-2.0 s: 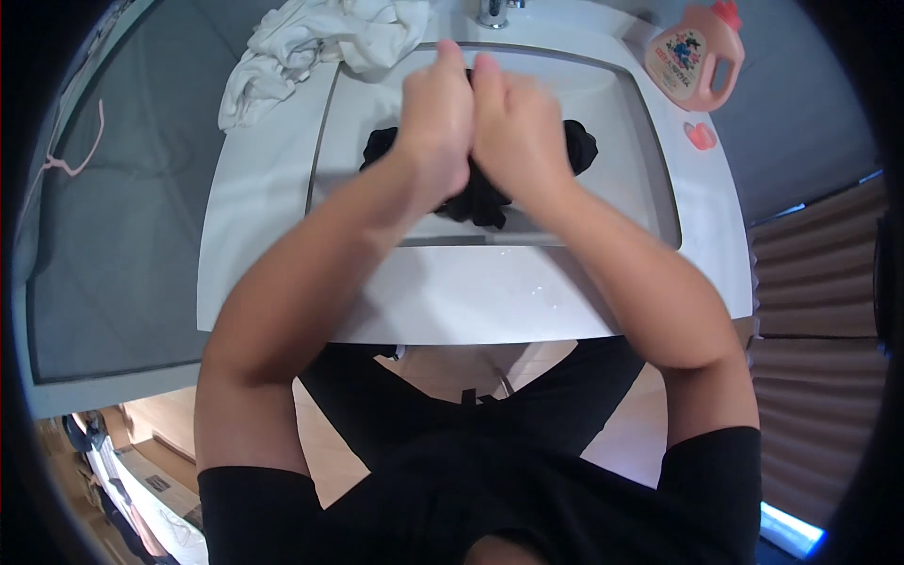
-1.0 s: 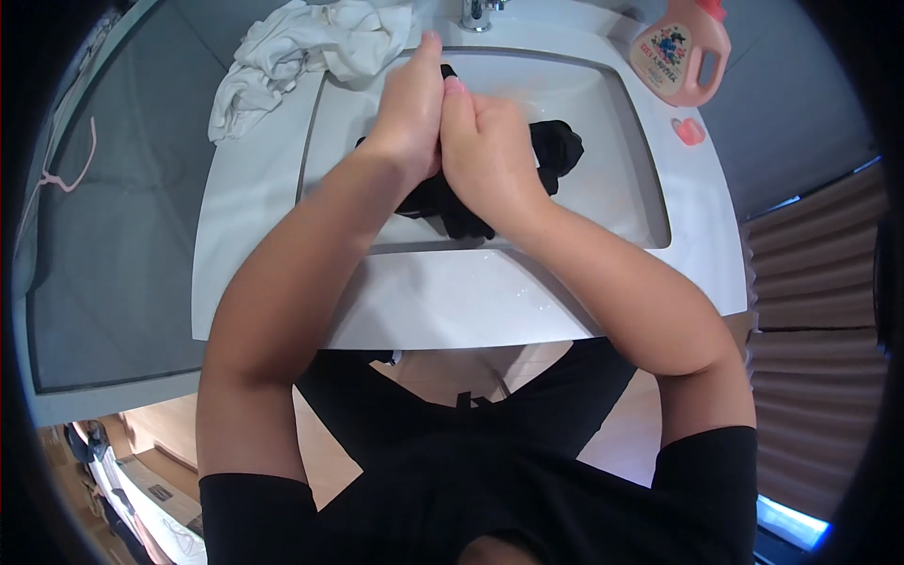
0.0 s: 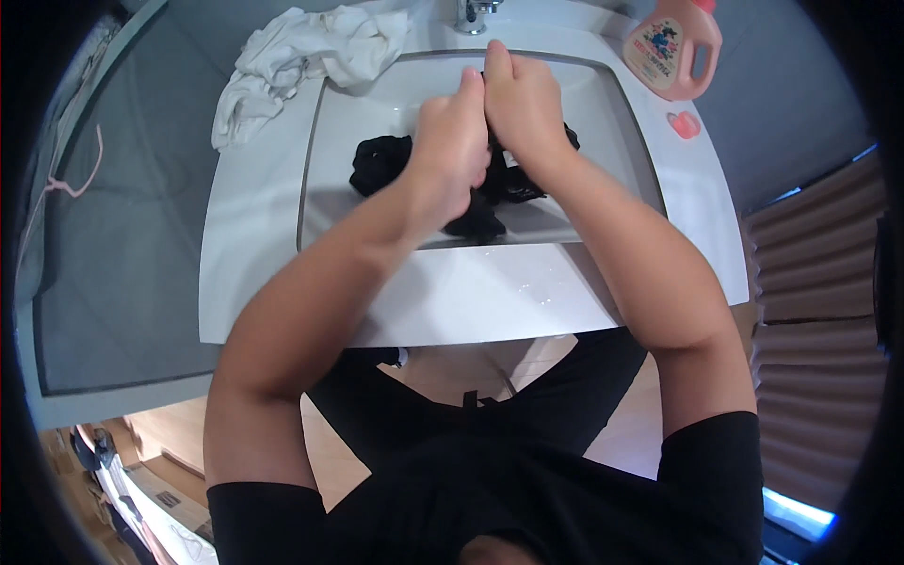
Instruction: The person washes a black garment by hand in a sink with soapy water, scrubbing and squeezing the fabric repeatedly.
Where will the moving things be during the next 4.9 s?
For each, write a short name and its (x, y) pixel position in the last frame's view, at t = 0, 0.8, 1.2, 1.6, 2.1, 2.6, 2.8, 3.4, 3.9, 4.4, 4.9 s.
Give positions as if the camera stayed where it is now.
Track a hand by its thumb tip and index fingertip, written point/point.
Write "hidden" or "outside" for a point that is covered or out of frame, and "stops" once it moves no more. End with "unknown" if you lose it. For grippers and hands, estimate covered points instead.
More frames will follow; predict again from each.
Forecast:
black garment: (497, 172) (476, 178) (469, 179) (479, 170) (490, 170) (460, 150) (466, 152) (464, 165) (453, 155) (462, 158) (441, 206)
left hand: (463, 70)/(485, 114) (446, 51)/(474, 98) (443, 53)/(468, 85) (456, 50)/(465, 85) (468, 64)/(483, 99) (412, 48)/(410, 84) (409, 56)/(432, 66) (484, 87)/(481, 98) (367, 28)/(397, 45) (422, 48)/(446, 80) (434, 74)/(464, 104)
right hand: (484, 49)/(474, 98) (469, 63)/(463, 109) (469, 59)/(463, 106) (470, 53)/(464, 99) (480, 57)/(471, 105) (505, 37)/(506, 86) (501, 46)/(503, 85) (475, 67)/(476, 104) (484, 72)/(499, 108) (495, 47)/(498, 86) (454, 85)/(450, 132)

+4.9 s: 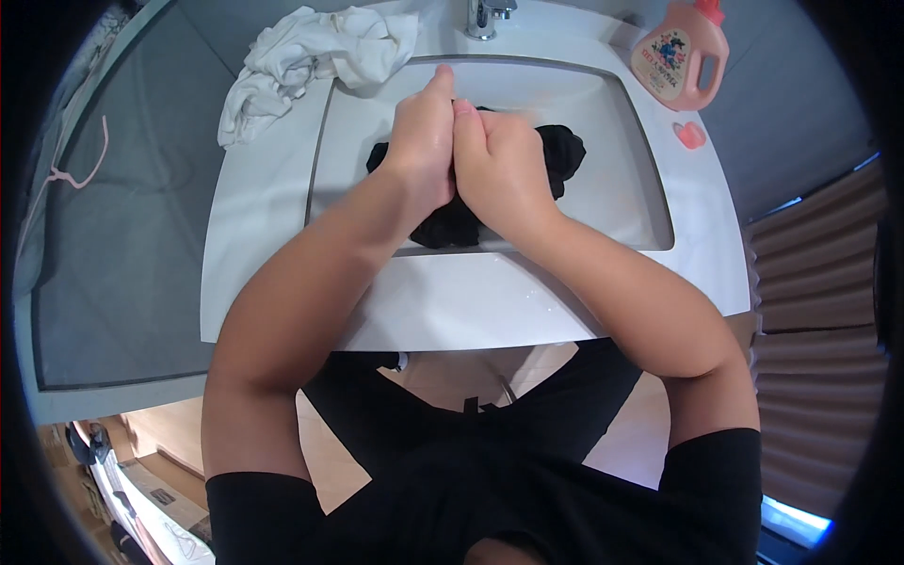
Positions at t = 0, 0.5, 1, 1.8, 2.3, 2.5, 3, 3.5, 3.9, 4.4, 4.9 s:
black garment: (456, 209) (478, 197) (511, 177) (486, 190) (460, 206) (467, 198) (508, 183) (466, 203) (514, 184) (510, 184) (452, 207)
left hand: (454, 78)/(483, 109) (448, 72)/(487, 97) (473, 82)/(492, 113) (461, 71)/(481, 99) (451, 63)/(480, 94) (452, 65)/(480, 92) (464, 72)/(493, 106) (451, 66)/(476, 96) (465, 75)/(490, 106) (472, 74)/(502, 102) (449, 56)/(473, 91)
right hand: (476, 90)/(468, 136) (474, 81)/(472, 121) (491, 65)/(484, 105) (487, 61)/(479, 102) (473, 80)/(471, 115) (468, 84)/(467, 119) (494, 64)/(487, 99) (474, 75)/(474, 111) (490, 68)/(481, 100) (492, 58)/(483, 99) (469, 84)/(469, 122)

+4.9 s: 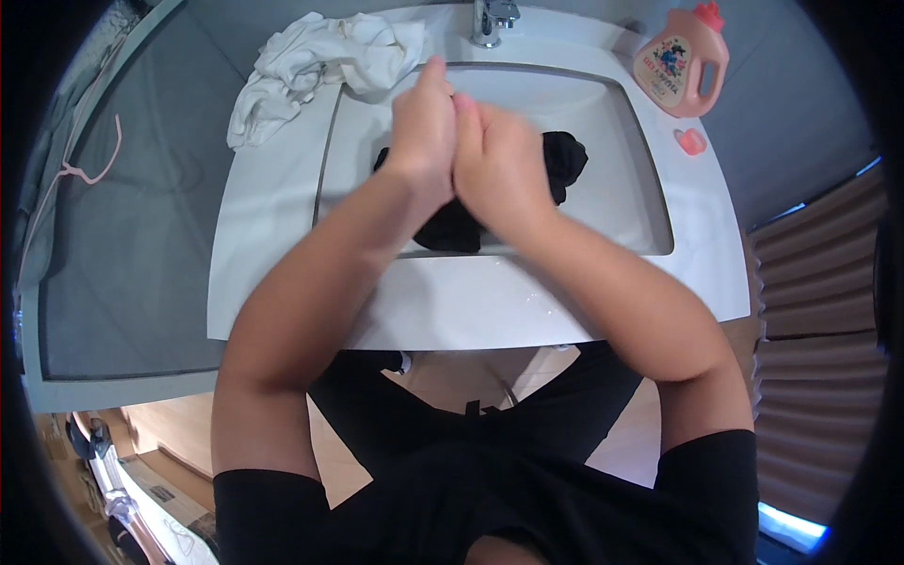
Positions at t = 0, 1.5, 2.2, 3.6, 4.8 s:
black garment: (455, 212) (448, 166) (480, 168) (458, 208) (503, 183)
left hand: (453, 65)/(476, 99) (341, 9)/(383, 28) (457, 58)/(465, 90) (442, 76)/(482, 99) (456, 62)/(473, 109)
right hand: (472, 93)/(473, 130) (475, 148)/(485, 160) (533, 47)/(525, 96) (463, 101)/(468, 131) (477, 86)/(481, 122)

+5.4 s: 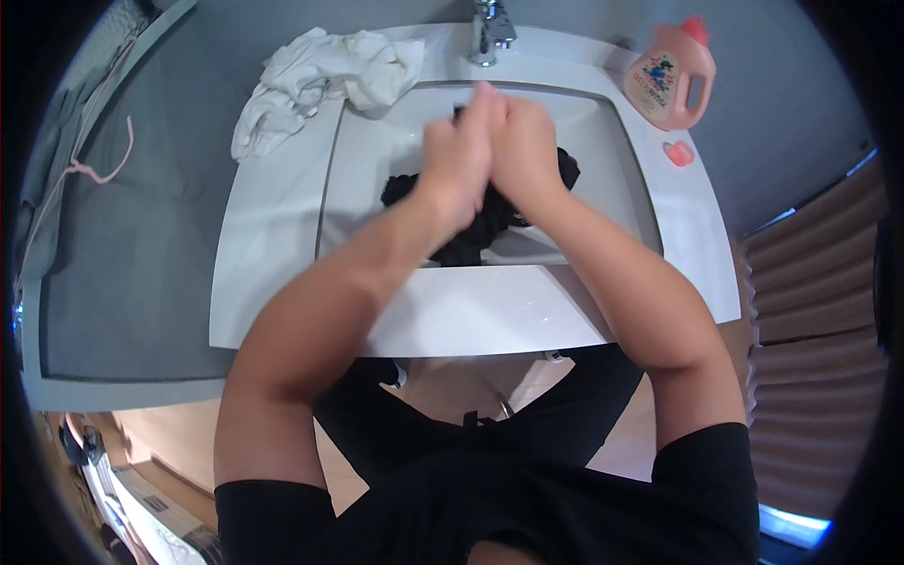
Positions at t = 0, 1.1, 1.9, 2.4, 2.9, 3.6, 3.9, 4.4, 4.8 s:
black garment: (492, 206) (474, 207) (507, 206) (504, 205) (460, 216) (479, 214) (505, 212) (448, 216) (503, 199)
left hand: (467, 84)/(481, 129) (443, 86)/(468, 114) (483, 93)/(492, 137) (478, 95)/(493, 138) (453, 84)/(475, 134) (463, 96)/(476, 144) (478, 104)/(496, 151) (449, 75)/(469, 117) (494, 98)/(494, 151)
right hand: (473, 110)/(475, 140) (477, 101)/(477, 142) (494, 95)/(488, 133) (497, 102)/(486, 136) (475, 121)/(474, 155) (481, 118)/(482, 149) (494, 107)/(490, 142) (477, 119)/(474, 156) (496, 90)/(495, 131)

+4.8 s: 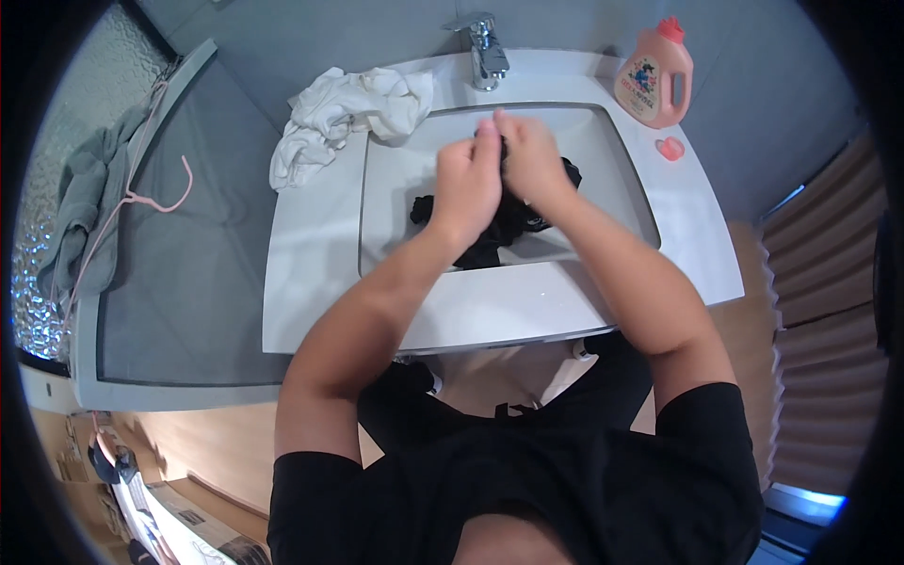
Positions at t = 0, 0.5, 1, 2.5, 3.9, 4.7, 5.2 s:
black garment: (508, 209) (452, 197) (499, 203) (465, 227) (480, 222) (508, 210) (458, 233)
left hand: (491, 127)/(497, 170) (359, 79)/(381, 105) (499, 156)/(506, 136) (453, 117)/(474, 151) (465, 109)/(479, 153) (484, 122)/(493, 165) (452, 117)/(466, 148)
right hand: (493, 118)/(497, 152) (468, 222)/(479, 224) (527, 95)/(531, 146) (467, 153)/(473, 180) (478, 144)/(478, 166) (489, 121)/(489, 150) (465, 140)/(468, 170)

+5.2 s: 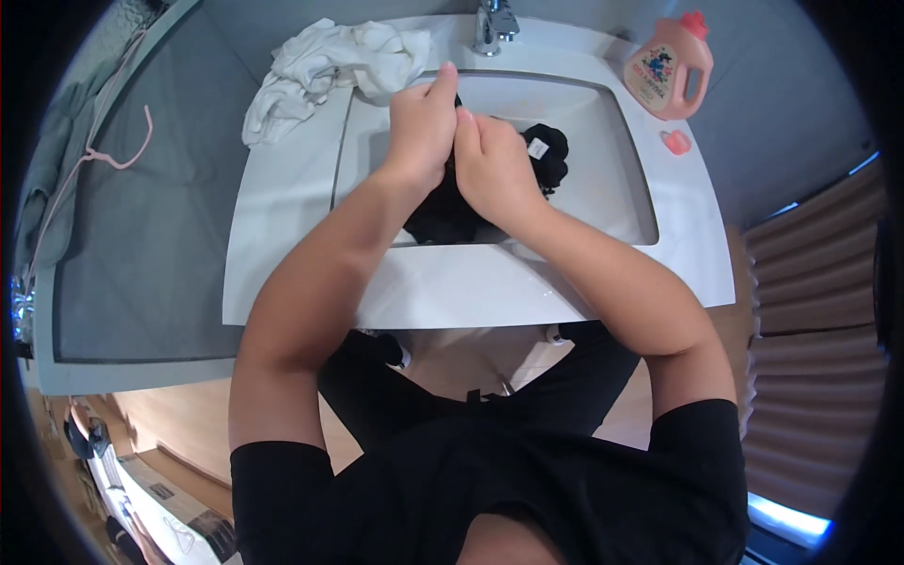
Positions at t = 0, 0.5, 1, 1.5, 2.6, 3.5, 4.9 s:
black garment: (452, 201) (506, 184) (510, 184) (465, 194) (455, 173) (490, 173) (502, 190)
left hand: (461, 74)/(472, 110) (482, 84)/(498, 118) (478, 83)/(498, 116) (463, 79)/(487, 106) (391, 35)/(386, 90) (477, 83)/(488, 95) (465, 84)/(486, 109)
right hand: (474, 100)/(471, 134) (498, 77)/(492, 114) (502, 79)/(494, 115) (481, 97)/(481, 130) (470, 157)/(474, 166) (507, 95)/(518, 100) (486, 90)/(487, 119)

